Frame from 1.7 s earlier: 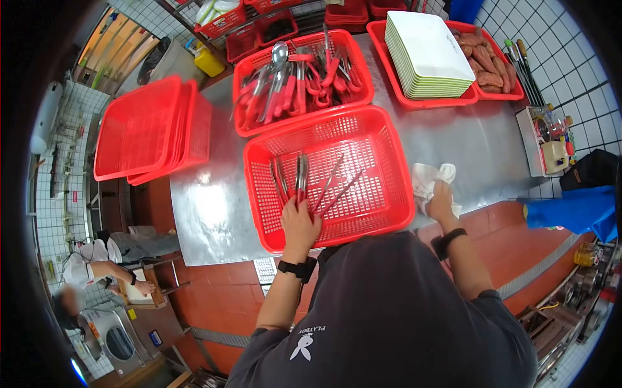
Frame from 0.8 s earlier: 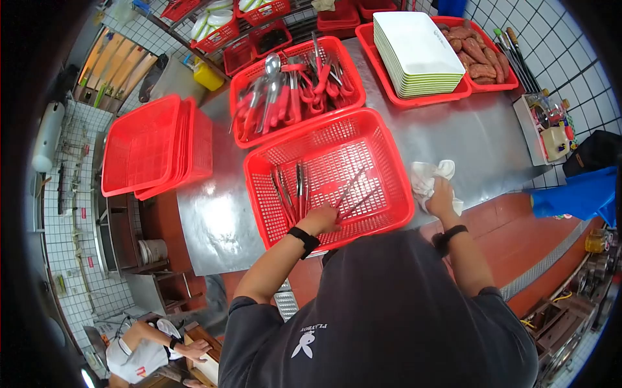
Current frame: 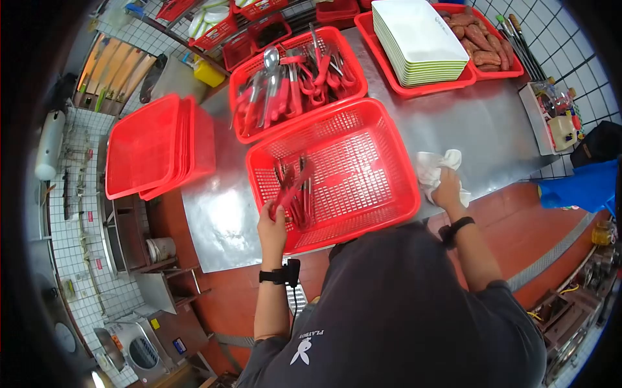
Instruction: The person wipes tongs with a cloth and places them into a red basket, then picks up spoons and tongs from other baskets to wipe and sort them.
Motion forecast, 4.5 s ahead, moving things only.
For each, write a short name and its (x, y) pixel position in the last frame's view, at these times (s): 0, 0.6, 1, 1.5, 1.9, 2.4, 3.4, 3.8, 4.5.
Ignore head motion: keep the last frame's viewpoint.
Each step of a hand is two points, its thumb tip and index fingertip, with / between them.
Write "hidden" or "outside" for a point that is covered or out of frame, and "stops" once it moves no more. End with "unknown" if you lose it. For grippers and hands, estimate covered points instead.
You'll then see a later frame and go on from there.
red-handled metal tongs: (292, 191) (314, 180) (344, 183) (344, 183) (344, 183) (340, 186) (322, 187) (319, 185) (319, 182)
red-handled metal tongs: (301, 183) (301, 183) (310, 182) (326, 180) (330, 180) (323, 182) (309, 183) stops
left hand: (279, 205)/(274, 199) (315, 212)/(303, 198) (318, 206)/(303, 188) (330, 209)/(322, 193) (344, 220)/(337, 201) (337, 220)/(327, 206) (324, 217)/(309, 208) (323, 216)/(302, 206) (324, 211)/(308, 202)

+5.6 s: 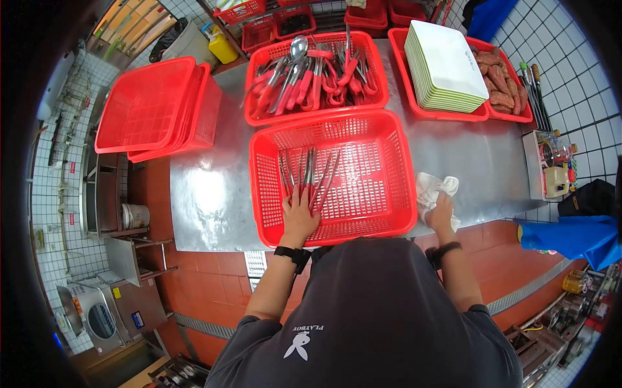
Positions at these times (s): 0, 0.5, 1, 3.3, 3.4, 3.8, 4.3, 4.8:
white cloth: (435, 194) (436, 195) (435, 190) (435, 222) (474, 213) (431, 235) (459, 206) (457, 206)
red-handled metal tongs: (287, 177) (287, 177) (293, 170) (378, 247) (349, 247) (429, 267) (310, 189) (321, 186)
left hand: (316, 214)/(304, 188) (317, 214)/(305, 189) (296, 186)/(285, 166) (335, 283)/(341, 245) (324, 284)/(331, 248) (385, 288)/(409, 264) (302, 222)/(290, 194) (318, 215)/(296, 190)
right hand: (421, 206)/(438, 190) (426, 208)/(437, 191) (427, 212)/(435, 191) (458, 212)/(442, 192) (492, 220)/(482, 194) (454, 231)/(444, 215) (455, 207)/(463, 200) (456, 208)/(461, 198)

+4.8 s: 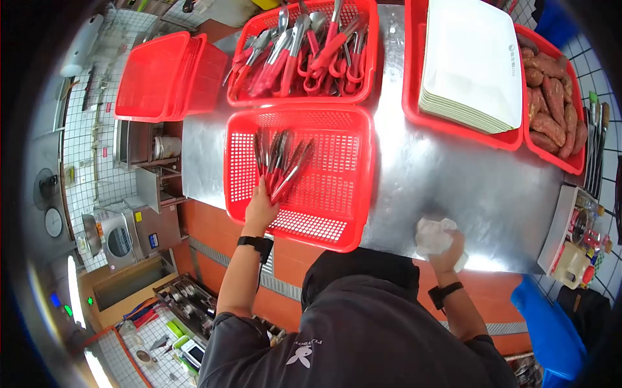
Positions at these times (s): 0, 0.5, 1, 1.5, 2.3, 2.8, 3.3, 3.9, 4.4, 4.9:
white cloth: (436, 238) (435, 233) (422, 240) (364, 287) (410, 263) (363, 260) (326, 287) (248, 235) (224, 226) (405, 224)
red-handled metal tongs: hidden hidden hidden (257, 68) (173, 107) (353, 241) (317, 242) (281, 225) (269, 234) (269, 198)
left hand: (276, 203)/(260, 175) (267, 195)/(254, 179) (212, 153)/(210, 144) (238, 97)/(235, 90) (153, 161)/(161, 153) (327, 298)/(322, 290) (319, 291)/(318, 278) (240, 254)/(245, 245) (221, 260)/(227, 255) (237, 234)/(242, 225)
right hand: (434, 239)/(446, 230) (423, 236)/(442, 225) (421, 245)/(434, 239) (370, 291)/(387, 289) (416, 269)/(432, 255) (374, 254)/(367, 237) (322, 299)/(319, 279) (247, 237)/(254, 224) (230, 235)/(240, 220) (413, 244)/(429, 234)

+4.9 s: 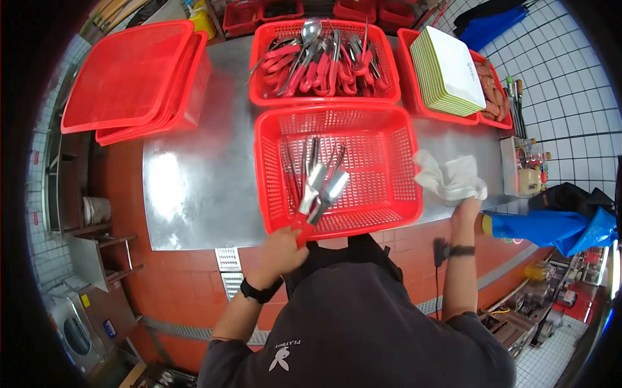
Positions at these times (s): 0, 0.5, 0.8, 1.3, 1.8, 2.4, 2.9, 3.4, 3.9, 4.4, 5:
white cloth: (451, 178) (436, 192) (438, 189) (437, 186) (436, 186) (438, 191) (304, 212) (295, 218) (354, 212) (471, 188) (465, 174)
red-handled metal tongs: (316, 204) (336, 179) (346, 173) (356, 173) stops
red-handled metal tongs: hidden hidden (329, 61) (334, 56) (327, 55) (282, 167) (317, 248) (314, 232) (386, 228) (429, 205) (426, 222)
left hand: (308, 249)/(306, 238) (343, 204)/(333, 196) (351, 191)/(339, 187) (347, 88)/(333, 79) (333, 87)/(320, 81) (265, 203)/(266, 192) (292, 283)/(281, 271) (301, 267)/(301, 239) (359, 259)/(349, 242) (422, 243)/(407, 226) (404, 256)/(393, 237)
right hand: (465, 185)/(468, 177) (446, 190)/(455, 182) (445, 188)/(453, 178) (447, 188)/(450, 174) (443, 185)/(450, 174) (443, 192)/(442, 180) (332, 203)/(318, 194) (322, 218)/(318, 209) (389, 201)/(373, 193) (471, 187)/(458, 178) (487, 165)/(474, 155)

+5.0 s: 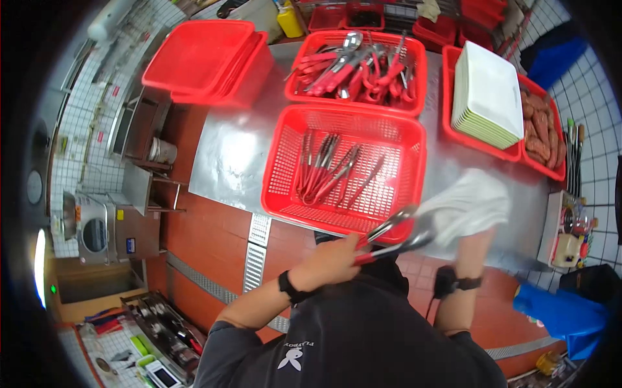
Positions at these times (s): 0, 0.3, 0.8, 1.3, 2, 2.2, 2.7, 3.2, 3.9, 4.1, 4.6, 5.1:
white cloth: (466, 206) (438, 192) (289, 194) (258, 206) (468, 222) (467, 217) (468, 215) (466, 213) (389, 295) (390, 281) (415, 245) (449, 236)
red-handled metal tongs: (391, 239) (280, 230) (262, 232) (266, 224) (337, 178) (347, 173) hidden hidden hidden hidden hidden hidden
red-handled metal tongs: hidden hidden hidden hidden hidden hidden hidden hidden (339, 71) (320, 77) (303, 84) (335, 83)
left hand: (356, 265)/(355, 242) (263, 270)/(274, 249) (236, 248)/(250, 226) (260, 241)/(267, 215) (330, 201)/(316, 182) (340, 198)/(326, 176) (339, 175)/(338, 169) (309, 121)/(308, 113) (332, 91)/(329, 85) (315, 98)/(312, 92) (299, 106)/(294, 99) (320, 109)/(310, 102)
right hand: (497, 202)/(484, 186) (456, 179)/(445, 172) (297, 186)/(307, 171) (253, 206)/(265, 188) (462, 233)/(473, 226) (466, 225)/(475, 221) (464, 223)/(473, 217) (464, 219)/(473, 217) (397, 295)/(417, 294) (391, 279)/(414, 276) (415, 244)/(432, 233) (459, 236)/(469, 228)

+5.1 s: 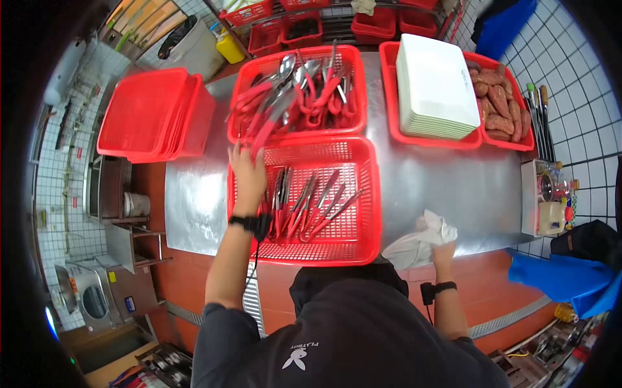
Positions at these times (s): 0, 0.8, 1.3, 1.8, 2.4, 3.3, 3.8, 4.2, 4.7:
white cloth: (422, 240) (334, 214) (253, 264) (254, 255) (416, 229) (437, 210) (449, 207) (397, 250) (410, 298)
red-handled metal tongs: (269, 121) (317, 243) (245, 276) (263, 269) (299, 230) (398, 227) (358, 236) (285, 213) (277, 216)
left hand: (261, 152)/(250, 146) (314, 285)/(315, 277) (241, 313)/(234, 307) (247, 302)/(249, 296) (291, 278)/(291, 274) (388, 271)/(375, 269) (344, 279)/(339, 274) (284, 250)/(279, 246) (277, 255)/(273, 246)
right hand: (432, 237)/(440, 227) (339, 217)/(327, 208) (240, 289)/(241, 274) (239, 266)/(247, 256) (385, 231)/(390, 220) (429, 218)/(426, 204) (450, 203)/(452, 189) (393, 245)/(407, 228) (403, 294)/(418, 281)

